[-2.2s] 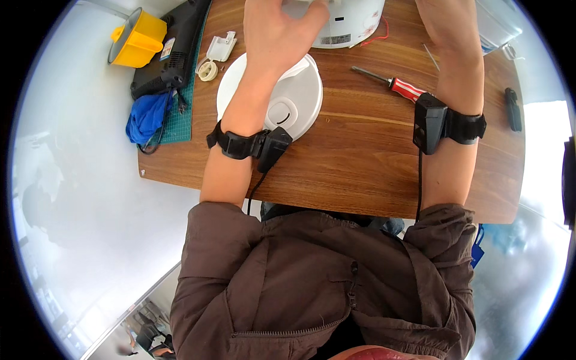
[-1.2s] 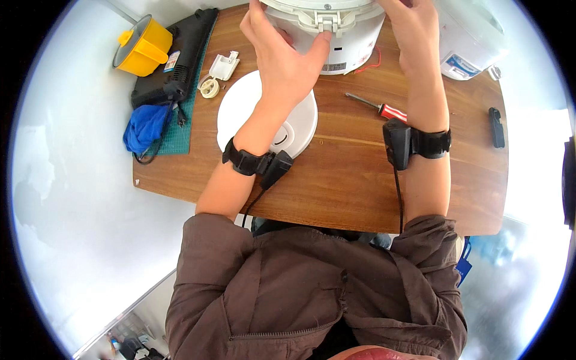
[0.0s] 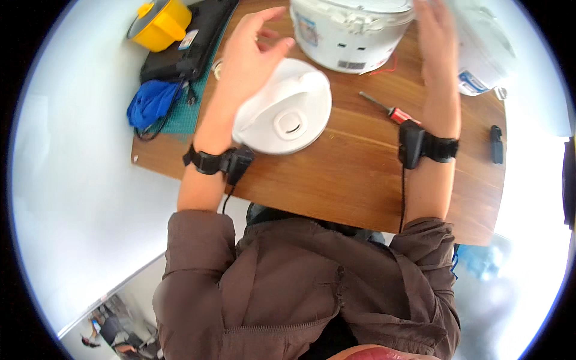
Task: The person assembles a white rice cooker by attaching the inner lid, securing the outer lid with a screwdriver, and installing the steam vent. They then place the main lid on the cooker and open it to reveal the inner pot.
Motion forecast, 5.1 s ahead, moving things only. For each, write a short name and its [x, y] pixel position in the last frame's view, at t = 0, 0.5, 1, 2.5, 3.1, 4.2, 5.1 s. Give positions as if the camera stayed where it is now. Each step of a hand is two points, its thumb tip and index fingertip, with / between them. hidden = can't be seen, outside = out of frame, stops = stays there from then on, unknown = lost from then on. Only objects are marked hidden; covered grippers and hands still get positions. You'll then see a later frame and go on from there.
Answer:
white round outer lid with handle: [284, 106] [278, 105] [267, 102] [272, 112] stops
cream round steam vent: [218, 69] [218, 69] [218, 69] [220, 72] [223, 57] outside outside
translucent sealing ring: [217, 65] [217, 65] [217, 65] [215, 63] [214, 51] [337, 8] outside
left hand: [289, 43]/[281, 15] [278, 110]/[270, 86] [268, 108]/[258, 87] [222, 81]/[218, 71] [222, 69]/[217, 62] [322, 7]/[326, 2] [332, 11]/outside
right hand: outside [469, 8]/outside outside [449, 1]/outside outside outside [362, 5]/outside

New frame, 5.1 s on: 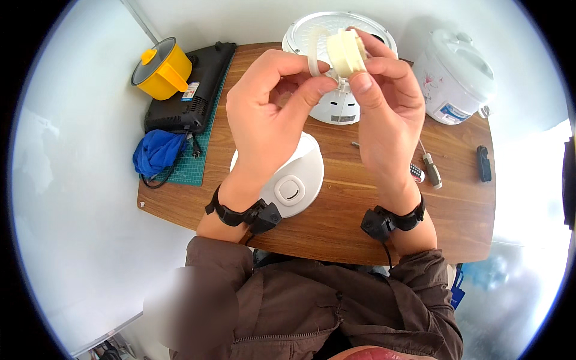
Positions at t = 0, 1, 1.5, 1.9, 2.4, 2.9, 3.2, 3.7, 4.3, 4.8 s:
cream round steam vent: [346, 53] [326, 68] [326, 70] [327, 71] [372, 59] [333, 66] [328, 71] [325, 84] [416, 33] [373, 38]
translucent sealing ring: [316, 52] [322, 69] [325, 70] [325, 72] [311, 70] [315, 67] [319, 72] [325, 76] [416, 35] [372, 42]
left hand: [331, 82]/[317, 68] [338, 94]/[317, 44] [345, 101]/[309, 31] [332, 94]/[307, 29] [326, 91]/[300, 29] [332, 93]/[297, 21] [334, 94]/[309, 20] [345, 103]/[339, 31] [322, 76]/[290, 20] [315, 75]/[295, 25]
right hand: [356, 79]/[363, 65] [352, 76]/[339, 75] [353, 76]/[339, 73] [356, 76]/[343, 70] [381, 79]/[376, 63] [336, 91]/[342, 73] [338, 84]/[330, 69] [338, 79]/[317, 75] [423, 30]/[410, 26] [371, 43]/[373, 31]

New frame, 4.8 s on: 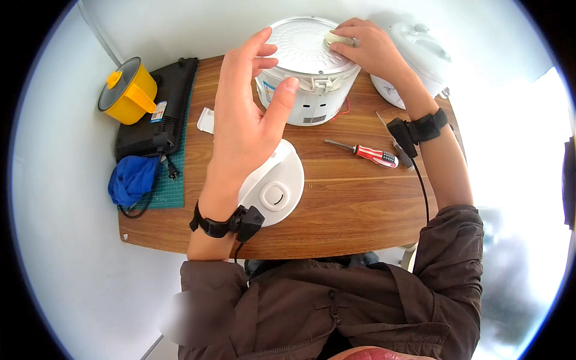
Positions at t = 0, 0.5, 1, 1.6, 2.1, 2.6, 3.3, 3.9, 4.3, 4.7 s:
white plastic hinge cover: [206, 121] [206, 121] [206, 121] [206, 121] [218, 115] [215, 108] [296, 117] [312, 126] [320, 114] [328, 109]
left hand: [295, 81]/[274, 35] [290, 80]/[276, 34] [194, 57]/[187, 33] [219, 113]/[204, 94] [219, 125]/[210, 107] [202, 112]/[205, 102] [270, 96]/[275, 73] [302, 120]/[309, 65] [301, 113]/[314, 66] [300, 109]/[316, 66]
right hand: [335, 45]/[336, 33] [346, 40]/[341, 33] [346, 39]/[339, 26] [366, 63]/[363, 48] [416, 57]/[414, 46] [391, 55]/[385, 49] [321, 97]/[322, 72] [340, 120]/[334, 113] [337, 111]/[335, 102] [329, 100]/[342, 91]

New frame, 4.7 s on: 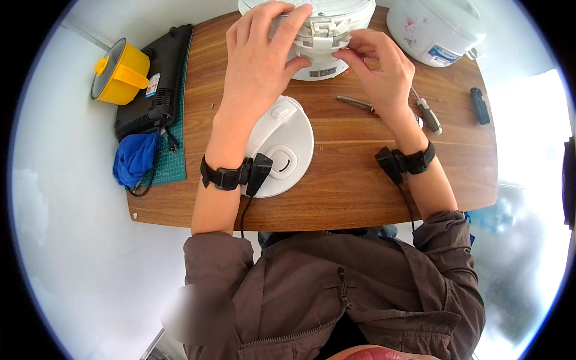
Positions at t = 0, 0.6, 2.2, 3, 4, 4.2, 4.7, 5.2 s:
white plastic hinge cover: [322, 49] [324, 47] [318, 43] [313, 43] [312, 38] [315, 38] [316, 39] [320, 45]
left hand: [302, 61]/[313, 8] [303, 61]/[314, 6] [298, 57]/[309, 5] [298, 57]/[307, 5] [296, 58]/[306, 5] [297, 57]/[308, 3] [301, 55]/[302, 3] [256, 122]/[238, 88]
right hand: [337, 50]/[352, 39] [342, 47]/[352, 34] [334, 51]/[341, 30] [333, 39]/[329, 7] [325, 37]/[328, 9] [328, 37]/[329, 7] [327, 39]/[329, 6] [361, 14]/outside

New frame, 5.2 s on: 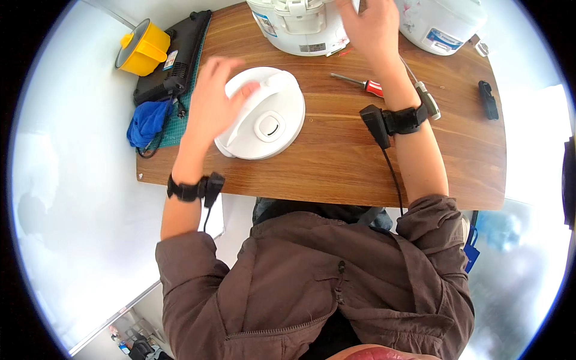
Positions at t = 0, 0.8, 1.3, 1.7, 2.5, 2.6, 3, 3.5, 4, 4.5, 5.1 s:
white round outer lid with handle: [260, 112] [176, 63] [269, 2] outside outside outside outside outside outside outside [135, 30]
left hand: [253, 90]/[239, 60] [157, 68]/[177, 55] outside outside outside outside outside outside outside outside [127, 15]/outside

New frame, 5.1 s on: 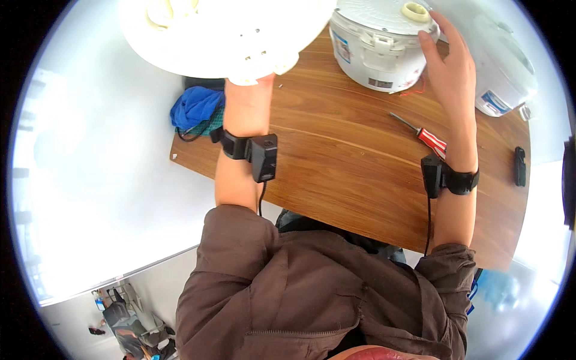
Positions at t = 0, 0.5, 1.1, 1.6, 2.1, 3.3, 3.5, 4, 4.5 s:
white round outer lid with handle: [227, 18] [259, 26] [285, 27] [299, 16] [300, 3] outside outside [374, 4] [395, 16]
left hand: outside [227, 20]/outside [255, 8]/outside outside outside outside outside outside outside
right hand: [423, 31]/[432, 13] [419, 34]/[425, 16] [418, 35]/[423, 18] [419, 38]/[425, 20] [426, 38]/[433, 20] [457, 32]/[462, 20] [458, 32]/[462, 19] [451, 32]/[456, 19] [442, 37]/[448, 21]

